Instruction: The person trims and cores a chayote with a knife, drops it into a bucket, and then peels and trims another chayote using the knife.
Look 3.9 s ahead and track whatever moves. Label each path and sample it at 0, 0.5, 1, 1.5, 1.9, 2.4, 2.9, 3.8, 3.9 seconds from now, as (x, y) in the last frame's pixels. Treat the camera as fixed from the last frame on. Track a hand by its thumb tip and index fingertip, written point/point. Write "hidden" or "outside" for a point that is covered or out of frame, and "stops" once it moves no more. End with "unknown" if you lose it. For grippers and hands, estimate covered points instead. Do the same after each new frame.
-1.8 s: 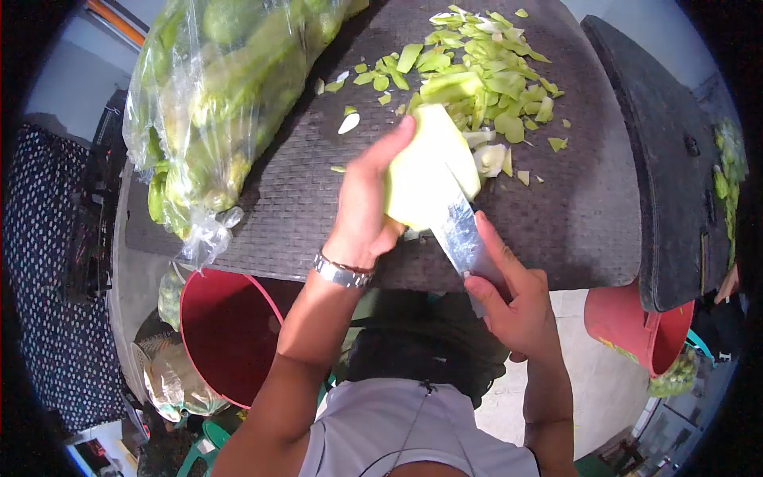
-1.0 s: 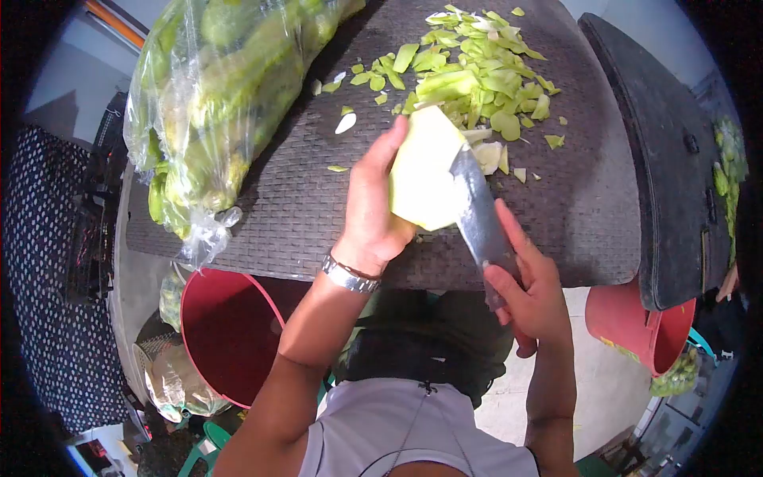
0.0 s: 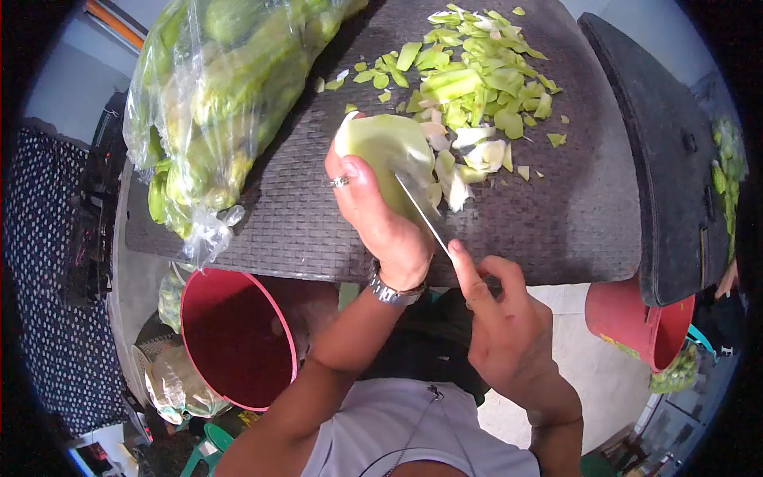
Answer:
large knife with red handle: (436, 234) (429, 224) (455, 230) (519, 218) (458, 202) (412, 224) (403, 216) (409, 207) (410, 200)
peeled pale chayote piece: (387, 157) (384, 162) (397, 165) (392, 163) (402, 163) (413, 163) (411, 164) (417, 168) (422, 174)
left hand: (334, 160)/(351, 120) (345, 177)/(343, 130) (381, 170)/(352, 133) (339, 136)/(362, 118) (344, 129)/(393, 116) (356, 146)/(397, 125) (337, 156)/(389, 121) (335, 159)/(393, 126) (341, 160)/(394, 127)
right hand: (480, 312)/(453, 252) (478, 310)/(446, 249) (481, 297)/(464, 235) (509, 267)/(519, 205) (477, 261)/(474, 207) (427, 270)/(462, 211) (416, 260)/(473, 178) (425, 249)/(472, 189) (425, 246)/(472, 188)

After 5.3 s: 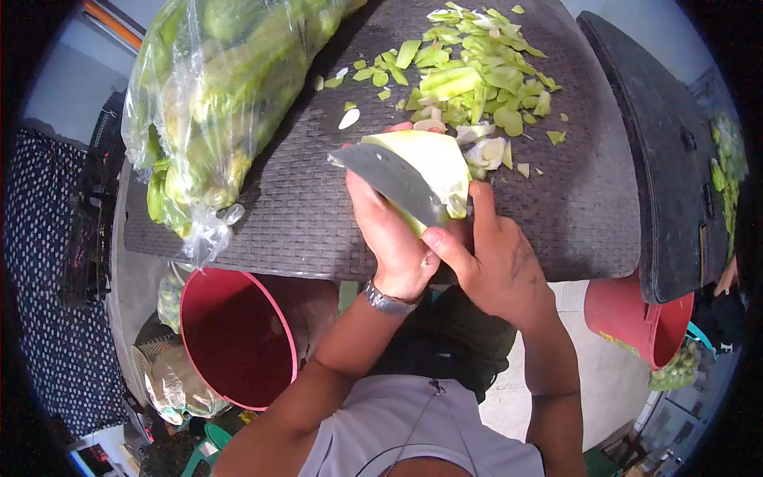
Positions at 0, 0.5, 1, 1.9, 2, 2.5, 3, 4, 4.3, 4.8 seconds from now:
large knife with red handle: (411, 193) (494, 166) (496, 131) (559, 150) (554, 154) (460, 134) (516, 72) (528, 91) (518, 129) (509, 150)
peeled pale chayote piece: (420, 172) (414, 167) (403, 168) (403, 161) (394, 151) (376, 141) (368, 140) (242, 321) (239, 325) (225, 340)
left hand: (343, 153)/(405, 127) (364, 132)/(413, 123) (397, 165)/(397, 143) (395, 149)/(399, 128) (381, 138)/(395, 122) (336, 134)/(361, 108) (287, 142)/(368, 103) (246, 326)/(237, 307) (290, 325)/(287, 318) (190, 278)/(199, 290)
right hand: (431, 233)/(468, 190) (498, 185)/(474, 199) (495, 179)/(509, 176) (587, 148)/(558, 153) (542, 172)/(526, 185) (446, 203)/(492, 160) (524, 111)/(531, 106) (520, 113)/(531, 102) (506, 130)/(507, 128) (524, 130)/(511, 140)

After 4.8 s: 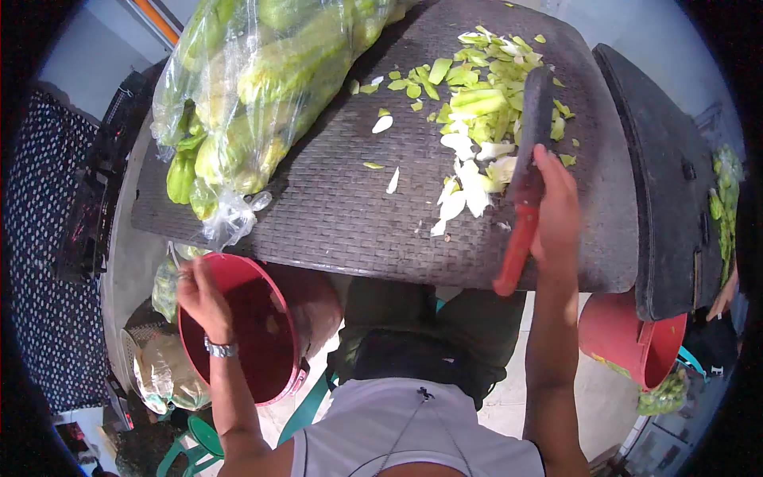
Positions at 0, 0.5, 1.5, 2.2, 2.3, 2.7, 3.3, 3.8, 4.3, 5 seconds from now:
large knife with red handle: (529, 167) (487, 197) (369, 119) (373, 121) (373, 120) (381, 120) (375, 120) (513, 152) (624, 199) (613, 71)
whole green chayote: (181, 175) (181, 175) (181, 175) (181, 175) (181, 175) (181, 175) (181, 175) (181, 175) (182, 166) (234, 171)
left hand: (204, 261)/(212, 274) (454, 295)/(449, 277) (374, 199)/(368, 196) (383, 196)/(375, 198) (377, 200)/(367, 201) (378, 201)/(371, 200) (377, 199)/(372, 199) (407, 248)/(400, 263) (184, 195)/(176, 155) (251, 231)/(235, 117)
right hand: (544, 150)/(531, 158) (525, 187)/(521, 180) (650, 210)/(661, 173) (644, 220)/(658, 176) (642, 221)/(658, 177) (643, 224)/(660, 180) (645, 188)/(669, 145) (483, 192)/(458, 192) (577, 201)/(565, 200) (551, 91)/(548, 88)

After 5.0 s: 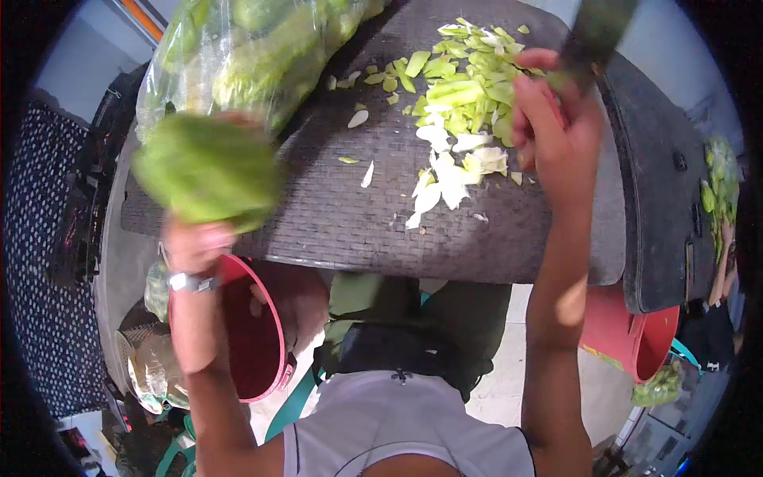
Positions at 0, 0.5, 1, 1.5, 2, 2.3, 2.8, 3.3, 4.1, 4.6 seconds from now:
large knife with red handle: (587, 54) (420, 85) (401, 114) (466, 60) (478, 68) (497, 65) (413, 102) (409, 111) (403, 87) (471, 56)
whole green chayote: (209, 171) (429, 97) (424, 105) (445, 125) (402, 93) (421, 97) (415, 106) (415, 108) (411, 112) (421, 110)
left hand: (220, 228)/(208, 120) (448, 132)/(435, 79) (435, 143)/(416, 83) (452, 145)/(433, 87) (378, 59)/(406, 66) (398, 84)/(417, 82) (398, 94)/(423, 109) (397, 99)/(423, 113) (412, 138)/(434, 120) (440, 142)/(429, 87)
right hand: (519, 77)/(517, 74) (438, 121)/(467, 72) (419, 145)/(447, 77) (465, 81)/(466, 86) (469, 86)/(460, 109) (458, 87)/(463, 104) (433, 137)/(461, 59) (429, 144)/(457, 58) (446, 131)/(449, 64) (485, 75)/(480, 79)

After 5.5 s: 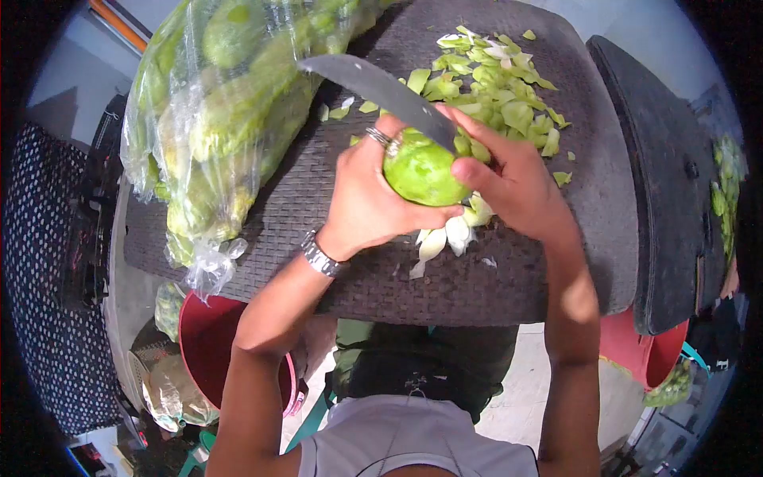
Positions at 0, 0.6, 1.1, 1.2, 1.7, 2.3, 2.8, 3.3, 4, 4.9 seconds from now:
large knife with red handle: (423, 117) (480, 85) (437, 104) (408, 122) (392, 167) (390, 135) (408, 110) (477, 90) (405, 207) (390, 217)
whole green chayote: (424, 167) (404, 144) (409, 142) (405, 144) (406, 141) (416, 153) (415, 147) (399, 135) (407, 156) (394, 159)
left hand: (453, 207)/(420, 132) (420, 172)/(425, 126) (442, 180)/(409, 121) (439, 180)/(402, 123) (443, 182)/(415, 132) (433, 183)/(410, 127) (425, 177)/(391, 110) (433, 177)/(399, 104) (399, 191)/(422, 126) (368, 161)/(398, 120)
right hand: (446, 165)/(444, 104) (503, 107)/(495, 103) (462, 134)/(474, 101) (436, 170)/(458, 111) (416, 211)/(440, 109) (423, 183)/(439, 113) (441, 146)/(432, 116) (495, 104)/(487, 107) (428, 238)/(438, 120) (419, 251)/(430, 119)

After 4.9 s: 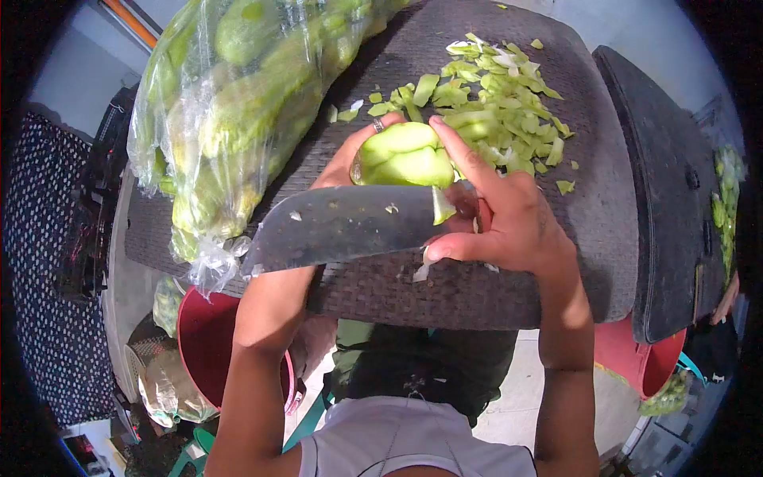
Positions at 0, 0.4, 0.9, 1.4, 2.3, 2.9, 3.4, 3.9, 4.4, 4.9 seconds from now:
large knife with red handle: (399, 219) (396, 195) (430, 130) (485, 110) (529, 110) (473, 97) (402, 172) (404, 131) (392, 166) (493, 110)
whole green chayote: (403, 162) (414, 181) (426, 204) (405, 153) (403, 134) (404, 142) (409, 141) (402, 151) (412, 144) (405, 147)
left hand: (378, 163)/(408, 124) (397, 231)/(425, 143) (403, 260)/(444, 164) (398, 160)/(428, 130) (355, 98)/(413, 104) (364, 116)/(420, 112) (366, 122)/(414, 125) (359, 128)/(409, 126) (374, 133)/(400, 132) (373, 121)/(416, 114)
right hand: (427, 254)/(441, 125) (435, 243)/(433, 131) (464, 176)/(450, 132) (515, 116)/(504, 115) (521, 127)/(553, 103) (460, 151)/(496, 112) (411, 217)/(462, 184) (437, 174)/(474, 164) (420, 207)/(456, 181) (479, 131)/(495, 150)

